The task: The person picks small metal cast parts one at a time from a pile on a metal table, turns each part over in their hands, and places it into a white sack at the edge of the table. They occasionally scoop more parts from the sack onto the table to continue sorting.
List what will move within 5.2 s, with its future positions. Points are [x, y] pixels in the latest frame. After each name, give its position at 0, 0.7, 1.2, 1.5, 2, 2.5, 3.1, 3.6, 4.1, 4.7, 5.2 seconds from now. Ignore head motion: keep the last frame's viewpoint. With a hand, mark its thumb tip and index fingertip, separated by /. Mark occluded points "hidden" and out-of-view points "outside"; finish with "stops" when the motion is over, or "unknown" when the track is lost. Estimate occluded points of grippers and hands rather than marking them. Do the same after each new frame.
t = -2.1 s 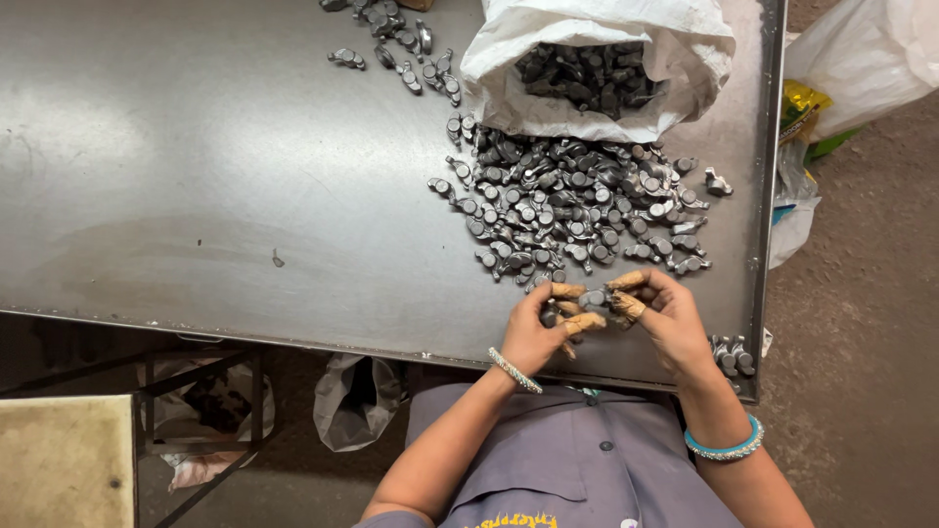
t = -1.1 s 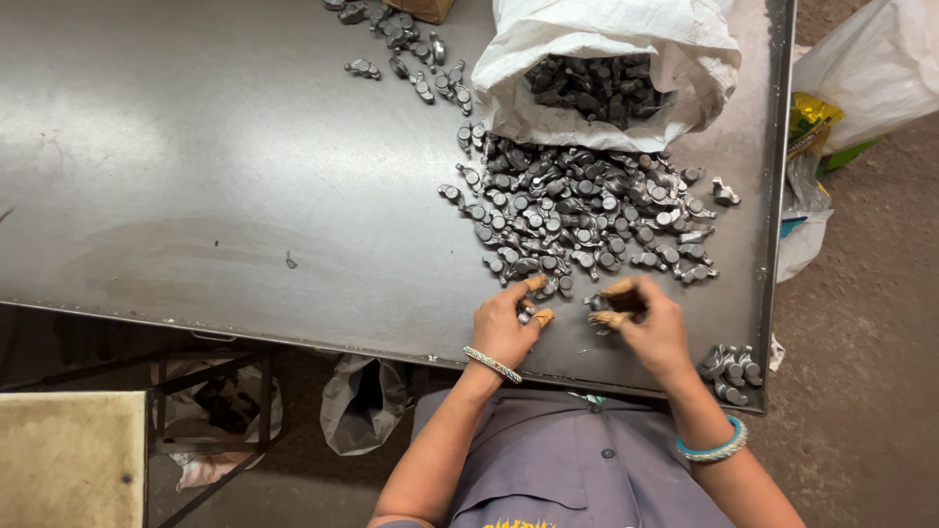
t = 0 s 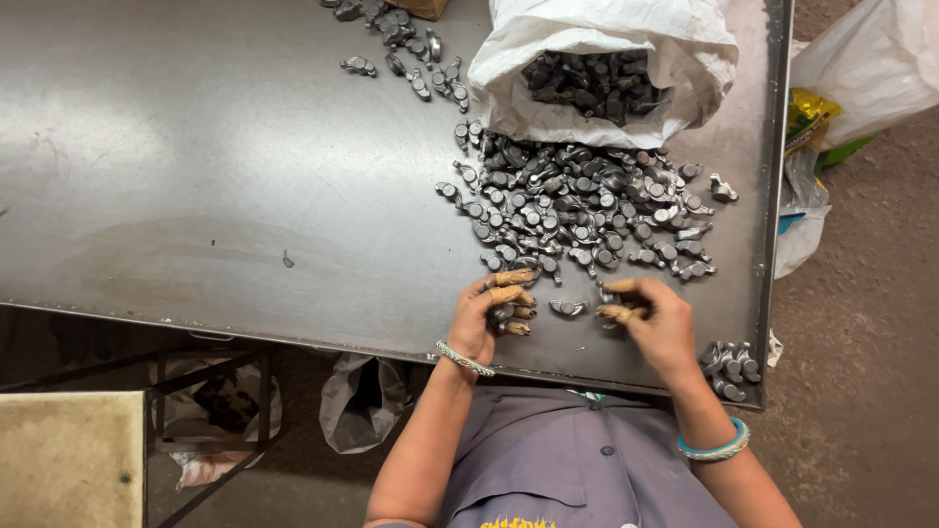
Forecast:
handful of small metal cast parts: [502, 314] [551, 326] [473, 291] [492, 301] [554, 340] [501, 318] [537, 264] hidden hidden hidden hidden
small metal cast part: [566, 308] [581, 306] [592, 305] [635, 293] [594, 327] hidden hidden hidden hidden hidden hidden
left hand: [509, 290]/[524, 277] [541, 287]/[572, 295] [504, 292]/[488, 259] [523, 308]/[506, 275] [561, 307]/[581, 298] [494, 282]/[519, 285] [527, 216]/[554, 221] [537, 200]/[515, 158] [494, 272]/[468, 225] [537, 298]/[532, 282] [533, 271]/[548, 281]
right hand: [611, 310]/[613, 288] [597, 303]/[590, 284] [602, 306]/[597, 290] [661, 282]/[654, 285] [613, 303]/[601, 306] [562, 286]/[573, 254] [627, 236]/[609, 241] [601, 282]/[566, 259] [610, 331]/[614, 300] [634, 309]/[627, 294] [602, 271]/[575, 246]

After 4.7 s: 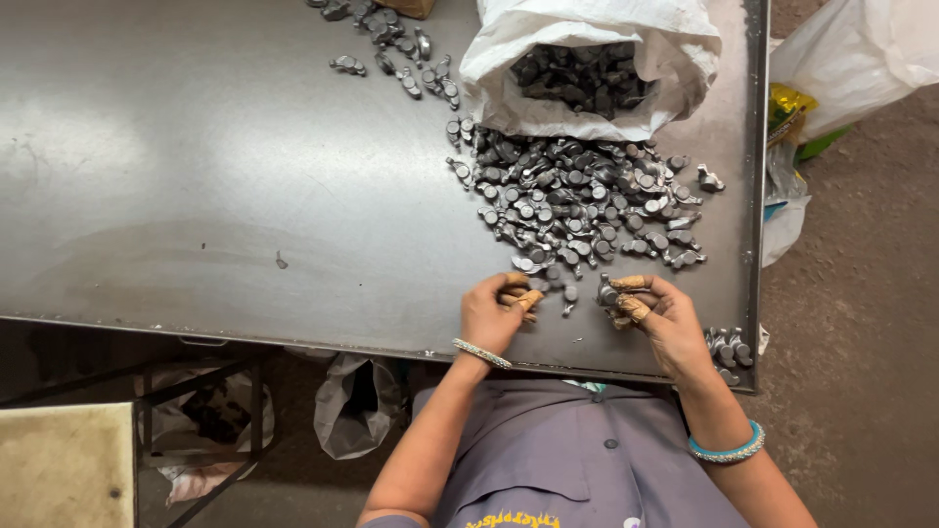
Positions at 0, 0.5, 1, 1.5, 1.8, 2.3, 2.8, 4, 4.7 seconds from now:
handful of small metal cast parts: hidden hidden [524, 310] [556, 311] [557, 309] [550, 302] [562, 304] [564, 325] [519, 298]
small metal cast part: hidden hidden [606, 318] [642, 296] [636, 298] hidden hidden hidden hidden
left hand: [530, 295]/[525, 279] [526, 268]/[541, 277] [559, 322]/[540, 282] [583, 317]/[571, 297] [586, 295]/[589, 296] [563, 302]/[575, 283] [580, 316]/[580, 284] [550, 293]/[573, 292] [554, 297]/[541, 282]
right hand: [626, 302]/[619, 288] [593, 265]/[566, 241] [619, 332]/[604, 300] [661, 305]/[647, 291] [652, 305]/[638, 290] [625, 318]/[630, 293] [651, 302]/[633, 291] [602, 304]/[590, 293] [632, 290]/[619, 275]

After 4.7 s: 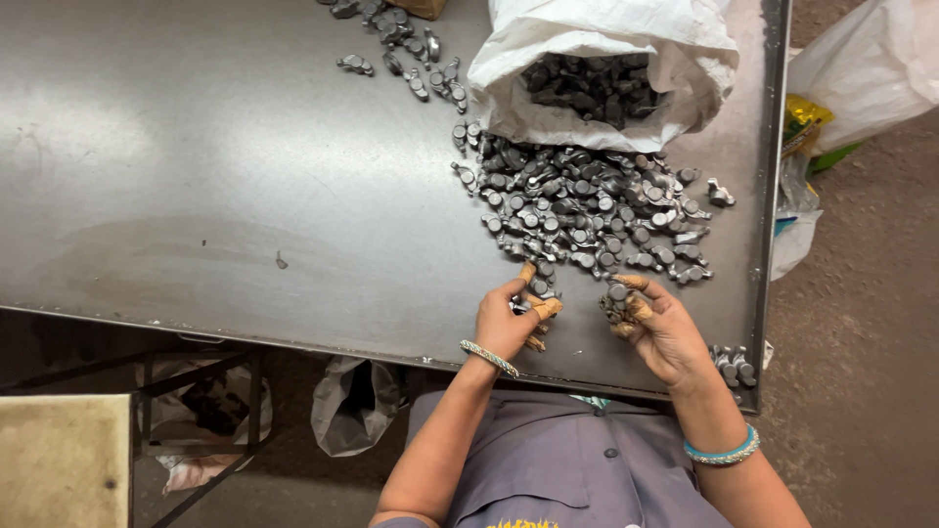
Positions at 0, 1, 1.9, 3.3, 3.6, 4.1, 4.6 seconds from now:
handful of small metal cast parts: [521, 304] [478, 303] [551, 336] hidden hidden hidden hidden
small metal cast part: hidden hidden hidden [456, 251] [463, 250] [537, 292] hidden
small metal cast part: hidden hidden hidden [562, 292] [570, 309] [598, 311] hidden
left hand: [556, 305]/[543, 288] [505, 285]/[502, 258] [543, 299]/[566, 308] [569, 173]/[560, 147] [467, 271]/[462, 234] [533, 298]/[538, 283] [518, 247]/[488, 209]
right hand: [635, 300]/[623, 284] [626, 332]/[616, 307] [608, 313]/[596, 291] [589, 251]/[580, 230] [583, 310]/[577, 292] [612, 319]/[608, 306] [560, 247]/[530, 218]

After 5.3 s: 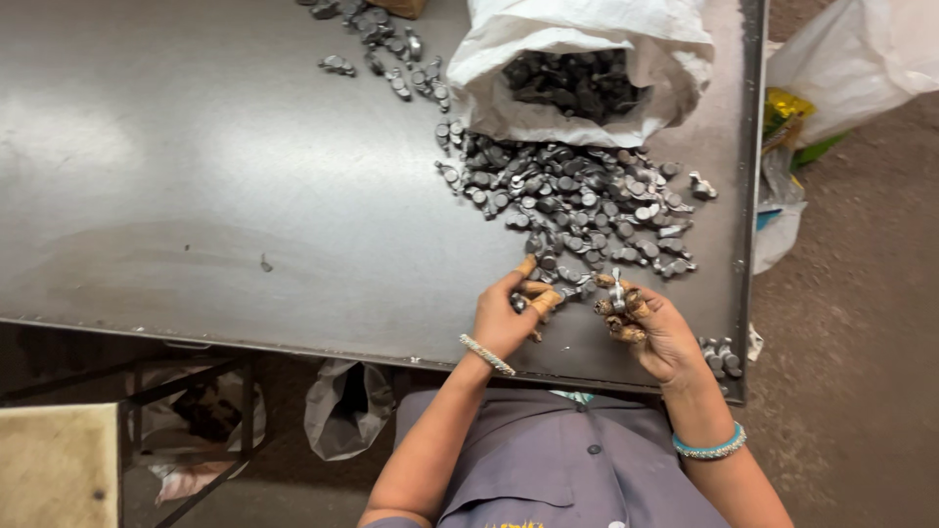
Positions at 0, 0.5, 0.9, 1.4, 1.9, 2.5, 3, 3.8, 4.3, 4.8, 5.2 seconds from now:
handful of small metal cast parts: [521, 302] [544, 343] [526, 325] [519, 318] [531, 318] [548, 349] [546, 345] [516, 329] [561, 339] hidden hidden
small metal cast part: hidden hidden [598, 323] [610, 310] [653, 314] hidden hidden hidden hidden hidden hidden
small metal cast part: hidden hidden hidden hidden [577, 293] [577, 293] [577, 293] [599, 299] [583, 328] hidden hidden
left hand: [551, 297]/[538, 264] [543, 300]/[570, 316] [543, 320]/[552, 305] [543, 314]/[550, 304] [558, 308]/[567, 302] [559, 314]/[577, 316] [558, 307]/[579, 316] [520, 301]/[539, 293] [561, 315]/[577, 309] [531, 57]/[563, 63] [547, 272]/[554, 218]
right hand: [630, 297]/[611, 287] [602, 303]/[600, 273] [626, 314]/[616, 295] [601, 323]/[624, 301] [671, 321]/[647, 309] [600, 293]/[583, 276] [653, 308]/[650, 286] [612, 295]/[606, 278] [599, 319]/[594, 310] [588, 274]/[605, 244] [589, 331]/[598, 302]

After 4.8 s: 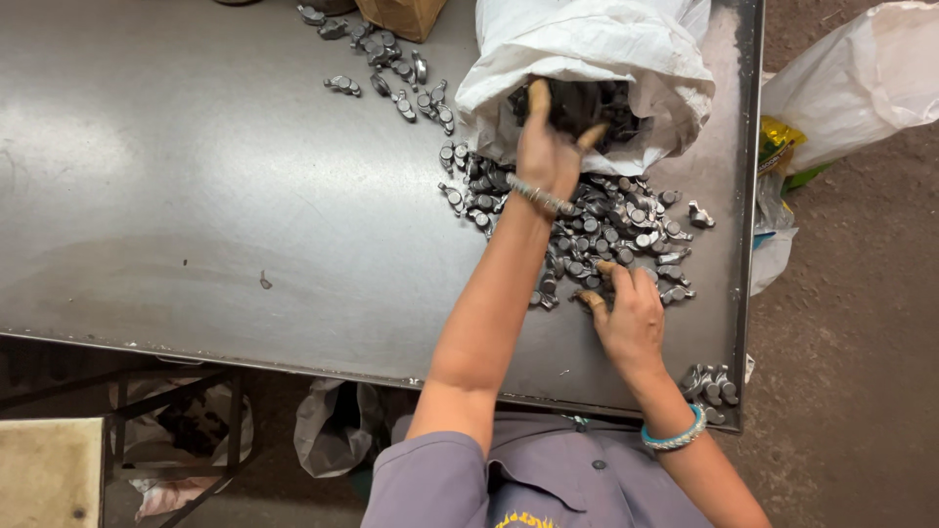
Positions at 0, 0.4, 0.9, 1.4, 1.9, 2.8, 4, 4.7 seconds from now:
small metal cast part: hidden [595, 335] [626, 330] hidden hidden hidden hidden hidden
left hand: [534, 82]/[565, 88] [545, 292]/[553, 239] [556, 343]/[555, 284] [548, 315]/[572, 328] [516, 307]/[532, 314] [533, 310]/[549, 310] [552, 320]/[572, 320] [542, 323]/[560, 330]
right hand: [586, 295]/[603, 266] [586, 352]/[595, 324] [642, 329]/[629, 324] [586, 320]/[579, 298] [603, 325]/[606, 306] [576, 310]/[561, 291] [619, 328]/[606, 317] [592, 333]/[588, 303]

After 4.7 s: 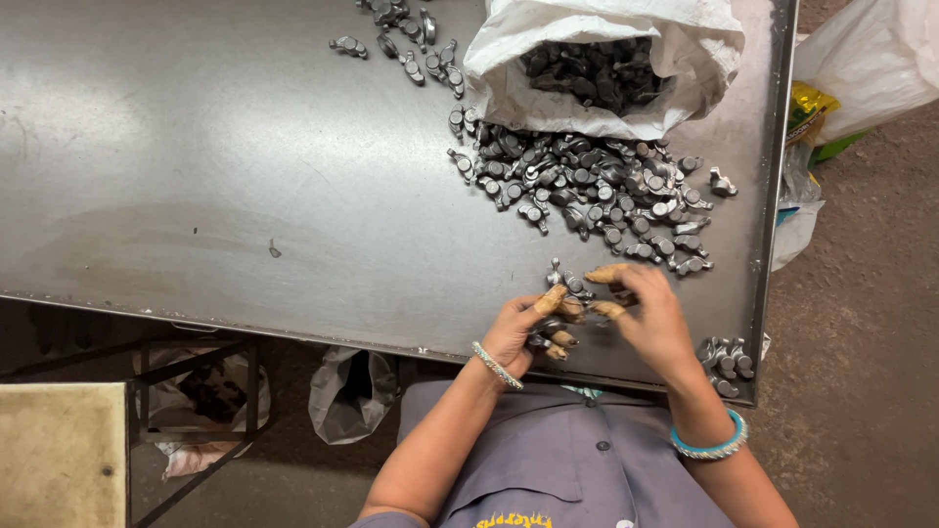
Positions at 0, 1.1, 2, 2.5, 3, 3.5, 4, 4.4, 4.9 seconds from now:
scattered bunch of small metal cast parts: [409, 38] [409, 38] [409, 38] [409, 38] [409, 38] [409, 38] [409, 38] [434, 59] [490, 189]
small metal cast part: hidden hidden [615, 293] [570, 318] hidden hidden hidden hidden hidden
small metal cast part: hidden hidden [585, 272] [591, 268] [630, 274] hidden hidden hidden hidden
left hand: [553, 295]/[571, 303] [538, 284]/[576, 299] [555, 301]/[577, 289] [552, 292]/[581, 303] [540, 276]/[567, 291] [628, 42]/[592, 23] [391, 1]/outside [441, 11]/outside [511, 160]/[512, 141]
right hand: [604, 306]/[600, 276] [600, 323]/[591, 305] [638, 299]/[625, 281] [589, 283]/[602, 263] [647, 278]/[626, 266] [674, 90]/[687, 62] [610, 219]/[641, 140] [619, 216]/[638, 152] [612, 193]/[631, 130]

